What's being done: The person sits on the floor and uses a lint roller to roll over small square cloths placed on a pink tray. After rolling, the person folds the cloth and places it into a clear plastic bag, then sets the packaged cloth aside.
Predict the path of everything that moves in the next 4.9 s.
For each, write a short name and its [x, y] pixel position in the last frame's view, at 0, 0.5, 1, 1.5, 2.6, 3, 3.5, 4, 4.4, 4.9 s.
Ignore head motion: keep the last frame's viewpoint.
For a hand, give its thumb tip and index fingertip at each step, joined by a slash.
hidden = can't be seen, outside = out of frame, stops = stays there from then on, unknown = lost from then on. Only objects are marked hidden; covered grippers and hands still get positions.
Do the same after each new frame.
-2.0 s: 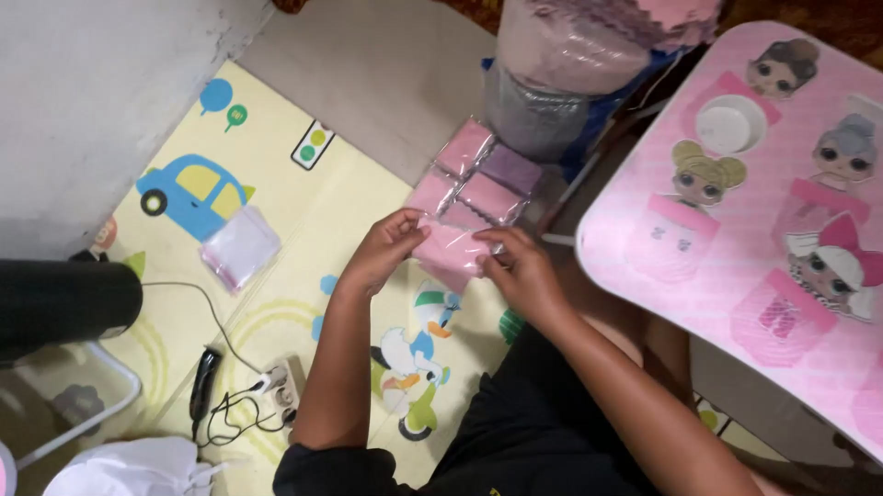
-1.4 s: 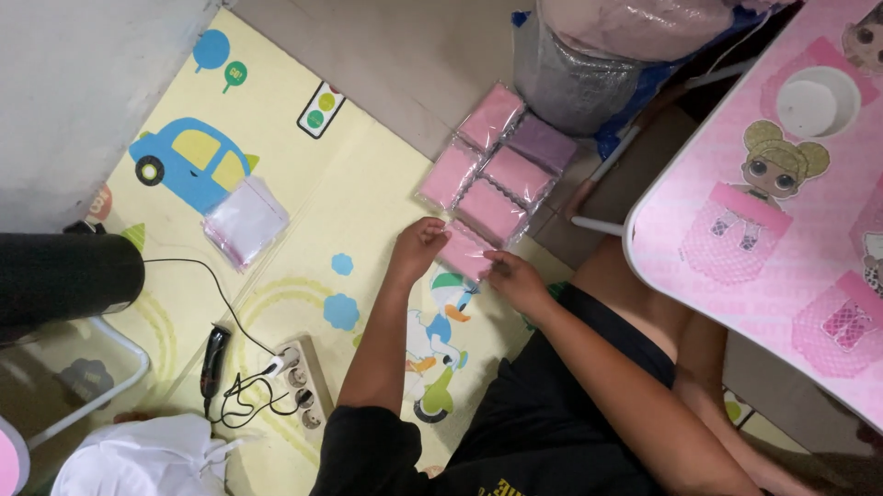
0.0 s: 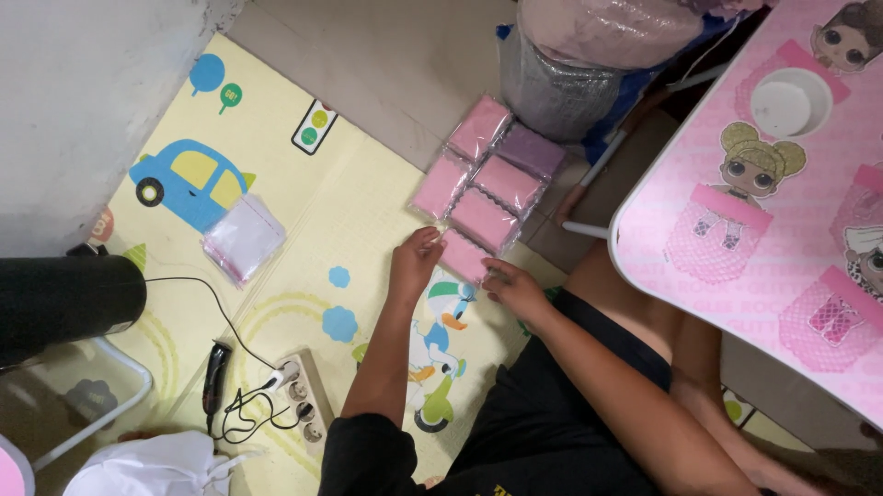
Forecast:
left hand: [444, 243]/[435, 228] [444, 141]/[442, 136] outside outside outside outside outside outside outside outside
right hand: [486, 279]/[485, 260] [543, 236]/[532, 195] [725, 7]/outside outside outside outside unknown

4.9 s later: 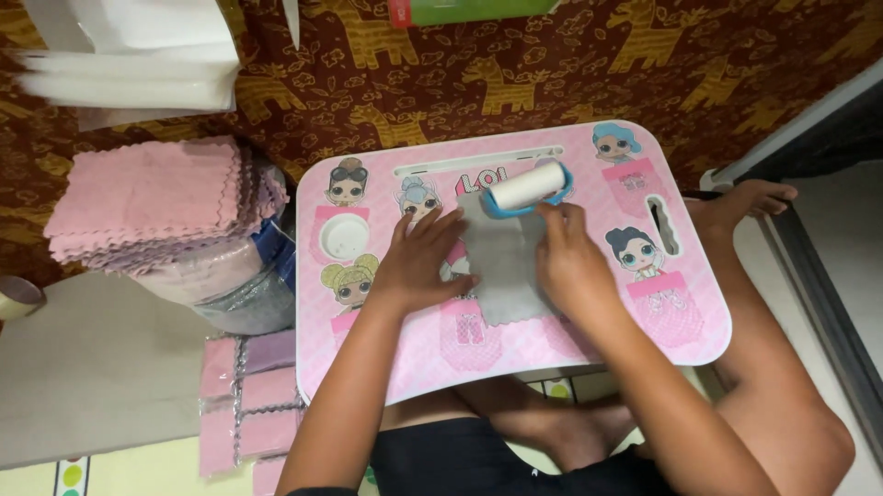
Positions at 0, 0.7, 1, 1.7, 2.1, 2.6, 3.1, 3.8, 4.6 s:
gray and pink cloth with zigzag edges: [504, 256] [499, 254] [503, 252] [505, 248] [502, 251] [486, 252] stops
blue lint roller: [528, 192] [533, 218] [554, 287] [497, 267] [518, 303] [484, 191] [486, 194] [487, 208] [489, 209]
left hand: [474, 281]/[465, 227] [471, 282]/[464, 228] [467, 270]/[461, 223] [451, 246]/[465, 227] [445, 246]/[461, 225] [429, 228]/[438, 200] [429, 231]/[439, 203] [435, 241]/[433, 205] [432, 238]/[438, 207]
right hand: [550, 244]/[539, 208] [545, 268]/[542, 233] [569, 341]/[569, 295] [504, 328]/[500, 280] [539, 373]/[532, 320] [493, 237]/[487, 204] [494, 242]/[487, 207] [501, 251]/[494, 219] [501, 255]/[495, 225]

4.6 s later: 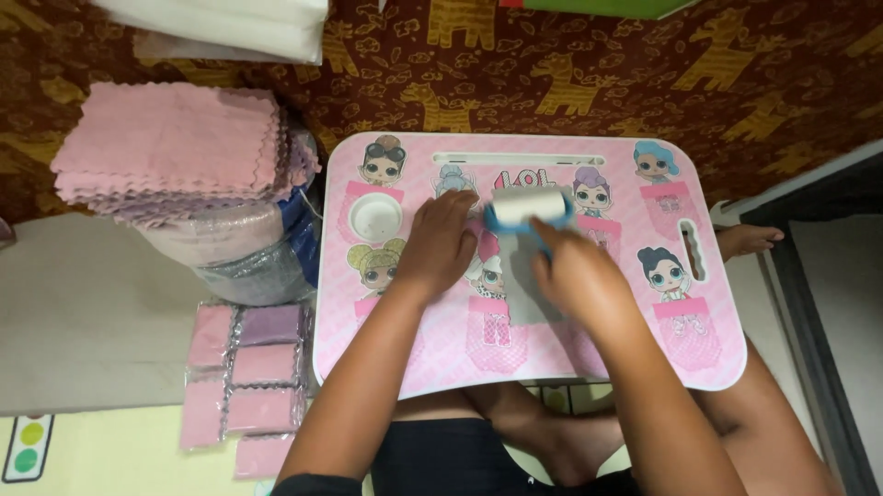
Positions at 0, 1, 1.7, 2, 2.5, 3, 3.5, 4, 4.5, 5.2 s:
gray and pink cloth with zigzag edges: [523, 259] [532, 252] [539, 255] [538, 251] [540, 252] [535, 251] [536, 247] [522, 248] [538, 247] [532, 250]
blue lint roller: [530, 209] [575, 240] [570, 212] [600, 311] [574, 186] [568, 299] [545, 303] [527, 197] [547, 325] [565, 210]
left hand: [468, 231]/[477, 200] [504, 271]/[496, 217] [505, 268]/[492, 216] [505, 268]/[492, 213] [504, 267]/[491, 215] [498, 259]/[488, 211] [483, 232]/[489, 213] [471, 218]/[470, 187] [488, 241]/[489, 213] [499, 264]/[493, 217]
right hand: [541, 258]/[534, 227] [586, 287]/[581, 261] [586, 258]/[579, 232] [615, 375]/[613, 333] [584, 228]/[580, 204] [581, 362]/[578, 325] [547, 375]/[553, 327] [522, 243]/[531, 223] [551, 399]/[556, 350] [571, 261]/[569, 236]

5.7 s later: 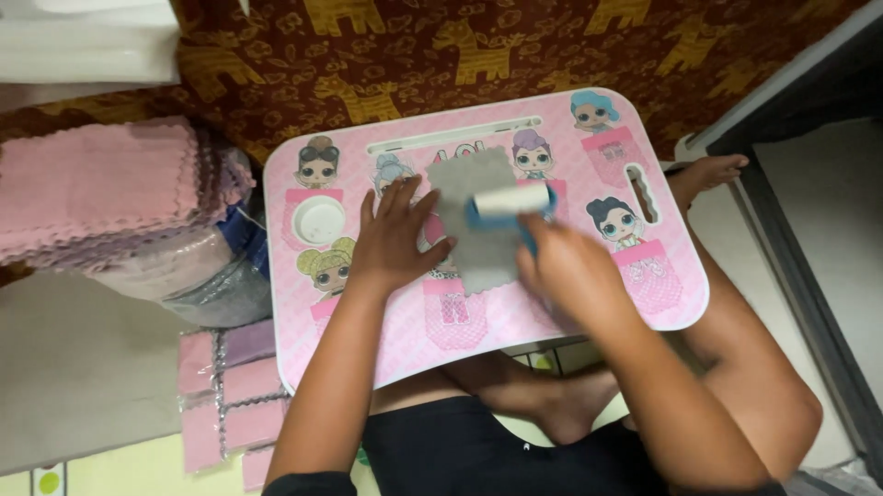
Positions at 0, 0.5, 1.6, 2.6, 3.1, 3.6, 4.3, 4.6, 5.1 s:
gray and pink cloth with zigzag edges: [483, 223] [483, 220] [487, 217] [487, 215] [475, 239] [464, 226] [466, 214] [465, 215] [458, 224]
blue lint roller: [510, 205] [526, 243] [571, 145] [575, 152] [575, 152] [575, 152] [575, 152] [575, 152] [480, 192]
left hand: [450, 243]/[435, 195] [449, 243]/[437, 197] [449, 281]/[462, 261] [462, 290]/[461, 289] [452, 292]/[450, 297] [409, 216]/[423, 189] [411, 203]/[426, 193] [414, 204]/[428, 201] [414, 207]/[430, 199]
right hand: [523, 247]/[524, 228] [542, 294]/[540, 268] [574, 195]/[584, 166] [541, 287]/[543, 266] [532, 307]/[531, 300] [508, 206]/[497, 190] [499, 186]/[496, 177] [553, 213]/[581, 171] [511, 257]/[497, 214]

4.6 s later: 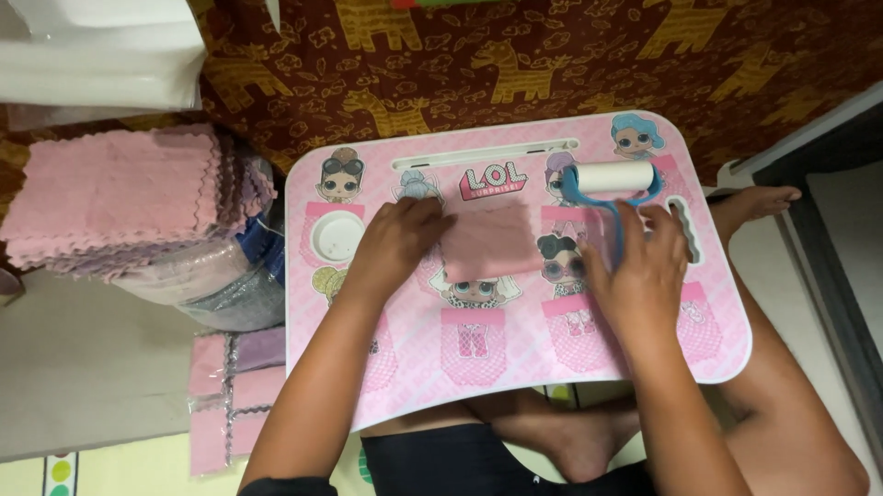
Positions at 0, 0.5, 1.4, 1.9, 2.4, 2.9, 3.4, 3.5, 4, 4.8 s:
gray and pink cloth with zigzag edges: [490, 242] [481, 250] [483, 243] [497, 246] [500, 237] [500, 240] [495, 249] [496, 247] [501, 248] [507, 248]
blue lint roller: [614, 182] [507, 220] [562, 266] [539, 230] [528, 276] [537, 283] [517, 208] [526, 232] [573, 215] [601, 178]
left hand: [437, 228]/[451, 225] [436, 229]/[454, 222] [431, 230]/[448, 227] [449, 256]/[459, 229] [458, 255]/[471, 233] [457, 261]/[458, 235] [474, 274]/[451, 217] [469, 268]/[448, 215] [476, 230]/[457, 207] [471, 235]/[479, 185]
right hand: [584, 248]/[619, 206] [536, 293]/[524, 246] [585, 355]/[583, 298] [560, 310]/[553, 257] [545, 358]/[542, 303] [562, 367]/[555, 311] [535, 279]/[530, 230] [542, 305]/[536, 257] [582, 292]/[587, 247] [530, 222]/[525, 171]

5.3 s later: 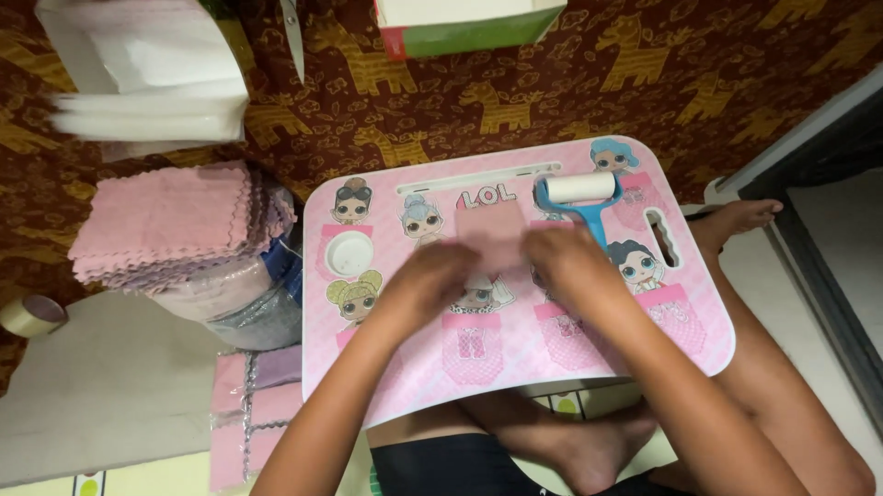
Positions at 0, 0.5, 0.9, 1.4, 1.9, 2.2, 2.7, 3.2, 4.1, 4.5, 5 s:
gray and pink cloth with zigzag edges: [491, 237] [493, 244] [486, 255] [485, 250] [488, 256] [487, 255] [493, 253] [494, 254] [484, 247] stops
blue lint roller: [579, 192] [572, 187] [499, 237] [492, 213] [497, 228] [496, 224] [566, 225] [586, 207] stops
left hand: [464, 280]/[478, 265] [467, 308]/[475, 283] [449, 294]/[457, 278] [447, 291]/[451, 275] [454, 297]/[459, 273] [455, 301]/[474, 285] [468, 311]/[470, 293] [469, 295]/[474, 294] [455, 264]/[458, 258] [446, 233]/[449, 234] [481, 289]/[485, 281]
right hand: [538, 261]/[527, 256] [578, 249]/[583, 203] [517, 308]/[512, 262] [509, 277]/[506, 235] [515, 294]/[512, 254] [511, 291]/[507, 248] [575, 294]/[580, 253] [546, 290]/[552, 264] [521, 254]/[514, 247] [509, 231]/[511, 228] [490, 216]/[494, 210]

